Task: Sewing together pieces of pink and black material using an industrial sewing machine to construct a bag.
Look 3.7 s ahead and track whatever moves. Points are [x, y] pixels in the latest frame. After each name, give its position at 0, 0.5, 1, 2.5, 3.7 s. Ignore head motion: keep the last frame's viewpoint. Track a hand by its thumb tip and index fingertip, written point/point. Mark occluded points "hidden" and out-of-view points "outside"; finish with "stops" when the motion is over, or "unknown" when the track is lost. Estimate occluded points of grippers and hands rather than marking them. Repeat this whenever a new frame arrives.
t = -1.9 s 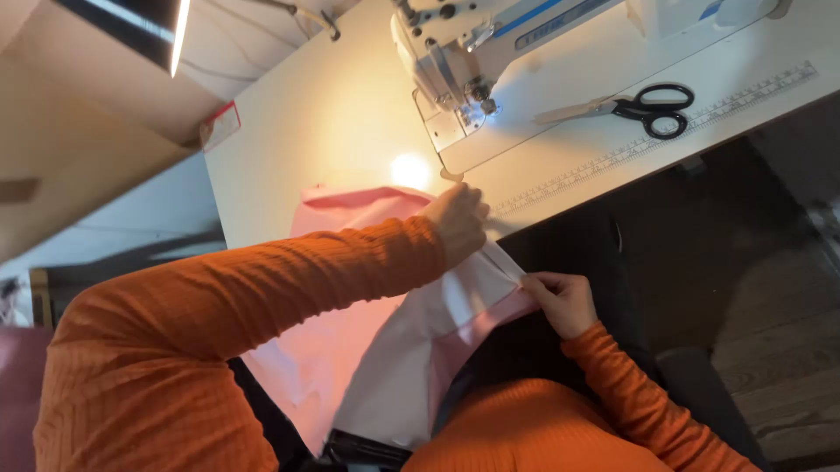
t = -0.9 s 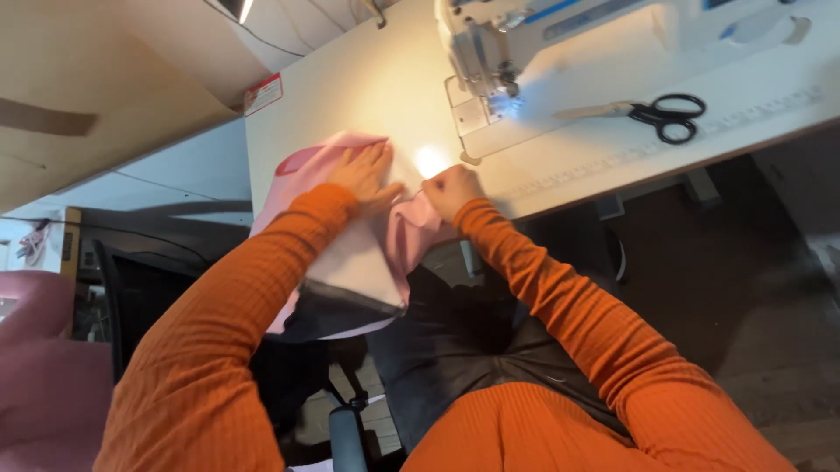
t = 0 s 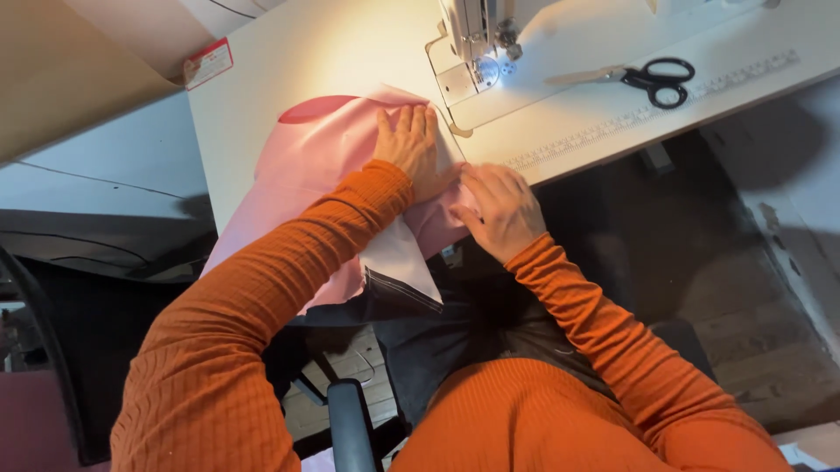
pink, white and black fabric bag: [348, 210] [341, 214] [346, 210] [340, 196] [338, 180]
left hand: [463, 168]/[424, 103] [471, 169]/[441, 120] [468, 177]/[445, 113] [471, 177]/[444, 98] [469, 172]/[431, 99]
right hand: [460, 210]/[466, 177] [472, 210]/[470, 180] [478, 213]/[473, 178] [472, 231]/[470, 181] [470, 222]/[473, 172]

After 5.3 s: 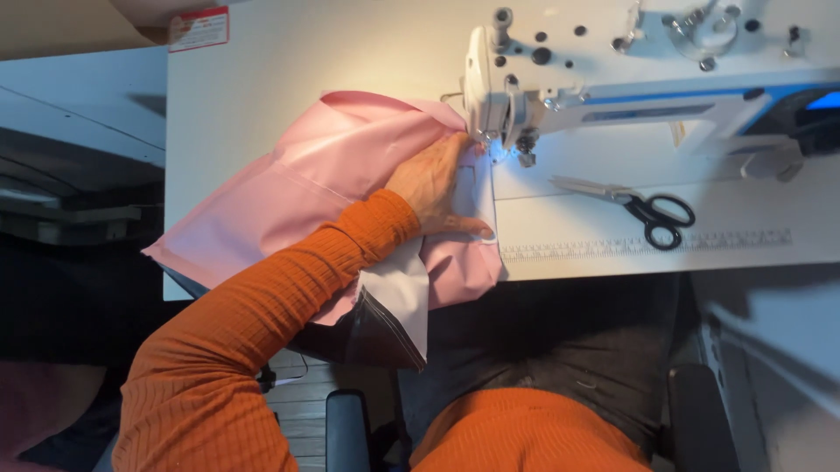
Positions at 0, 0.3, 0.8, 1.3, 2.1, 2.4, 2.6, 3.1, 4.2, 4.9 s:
left hand: [487, 232]/[473, 134] [485, 234]/[475, 141] [488, 231]/[472, 129] [491, 233]/[472, 124] [495, 230]/[480, 116] [494, 231]/[478, 124] [495, 231]/[482, 122] [496, 234]/[485, 124] [423, 334]/[421, 312] [459, 179]/[457, 166]

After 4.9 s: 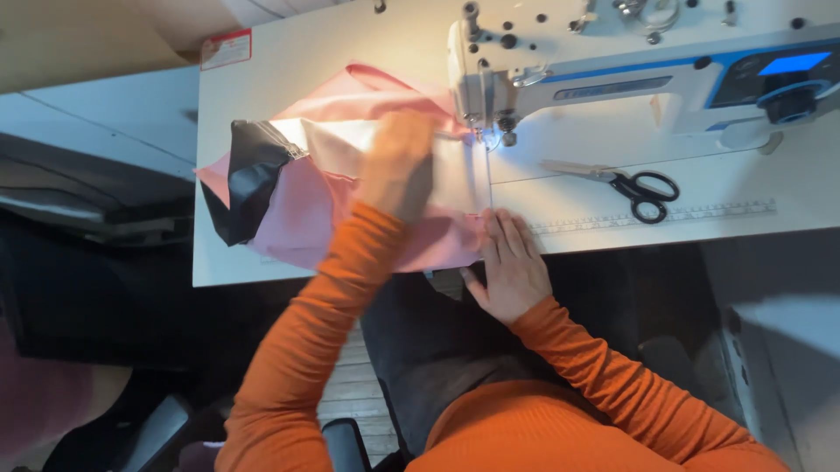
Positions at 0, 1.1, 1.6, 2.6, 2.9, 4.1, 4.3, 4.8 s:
pink, white and black fabric bag: [339, 177] [341, 167] [333, 175] [316, 178] [318, 177] [322, 170] stops
left hand: [429, 149]/[428, 138] [479, 186]/[479, 157] [479, 187]/[477, 155] stops
right hand: [465, 274]/[483, 219] [466, 270]/[481, 219] [663, 168]/[698, 139] [675, 181]/[713, 138] [672, 179]/[716, 136] [693, 174]/[711, 161] [695, 172]/[711, 161] [671, 170]/[706, 141]

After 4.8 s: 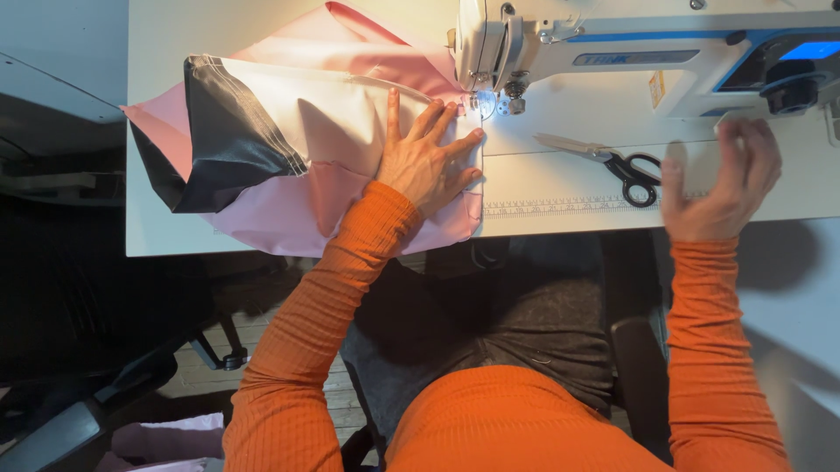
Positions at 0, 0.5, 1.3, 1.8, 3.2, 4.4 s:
pink, white and black fabric bag: [302, 134] [308, 135] [312, 123] [312, 110] [310, 94] [315, 85]
left hand: [479, 176]/[479, 134] [477, 172]/[476, 129] [481, 156]/[463, 108] [483, 147]/[464, 97] [465, 141]/[461, 63] [472, 138]/[468, 60]
right hand: [669, 166]/[707, 140] [463, 243]/[477, 193] [443, 249]/[479, 176] [439, 238]/[482, 166] [436, 201]/[483, 136] [487, 200]/[526, 146]

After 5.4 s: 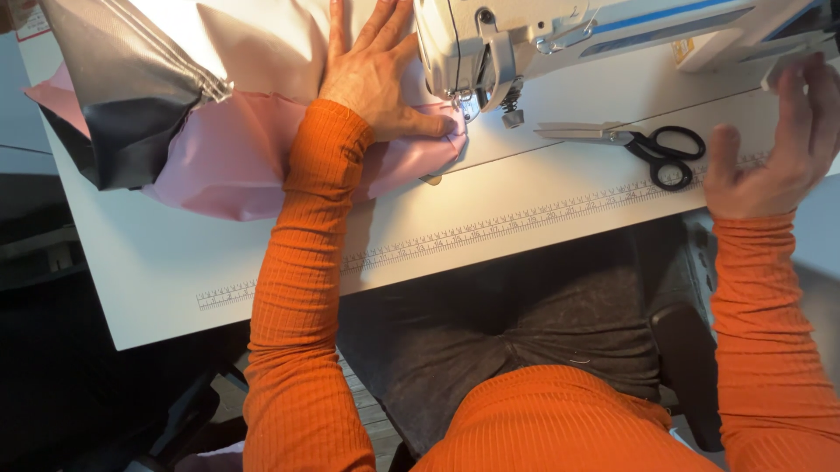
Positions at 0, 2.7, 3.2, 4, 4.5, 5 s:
pink, white and black fabric bag: [243, 92] [420, 234] [293, 220] [312, 239] [330, 244] [322, 209]
left hand: [450, 128]/[423, 26] [652, 273]/[620, 225] [431, 253]/[434, 220] [487, 238]/[510, 222] [229, 384]/[136, 310] outside
right hand: [721, 129]/[778, 78] [494, 251]/[480, 243] [500, 257]/[501, 212] [477, 286]/[472, 265] [484, 305]/[477, 278] [473, 282]/[452, 293]

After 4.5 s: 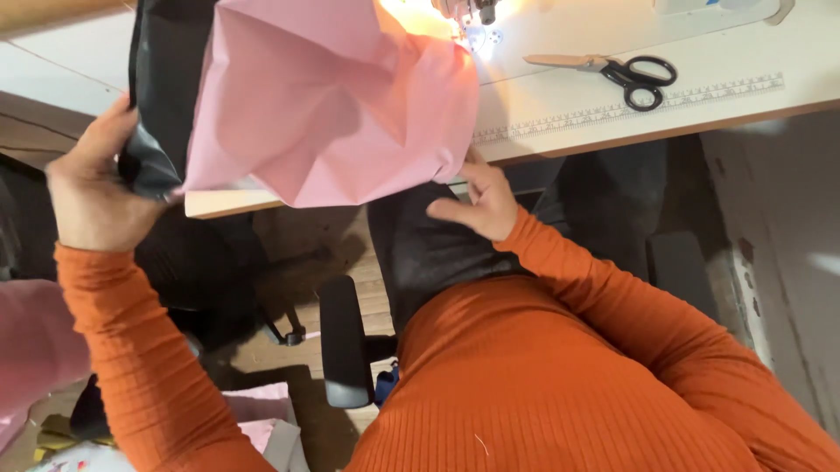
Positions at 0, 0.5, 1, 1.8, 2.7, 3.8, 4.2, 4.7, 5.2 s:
pink, white and black fabric bag: [302, 98] [316, 105] [258, 133] [254, 143] [247, 144] [252, 147] [256, 141] [252, 138] [258, 131]
left hand: [217, 205]/[153, 97] [50, 80]/[13, 23] [442, 130]/[438, 108] [433, 63]/[420, 66] [439, 65]/[420, 67] [430, 65]/[412, 53] [428, 60]/[414, 45] [421, 66]/[417, 58] [426, 91]/[422, 73]
right hand: [437, 193]/[435, 173] [439, 187]/[423, 202] [439, 207]/[434, 204] [438, 209]/[440, 163] [444, 150]/[437, 135] [448, 146]/[436, 120] [456, 141]/[440, 130] [447, 146]/[436, 133] [454, 153]/[456, 144]

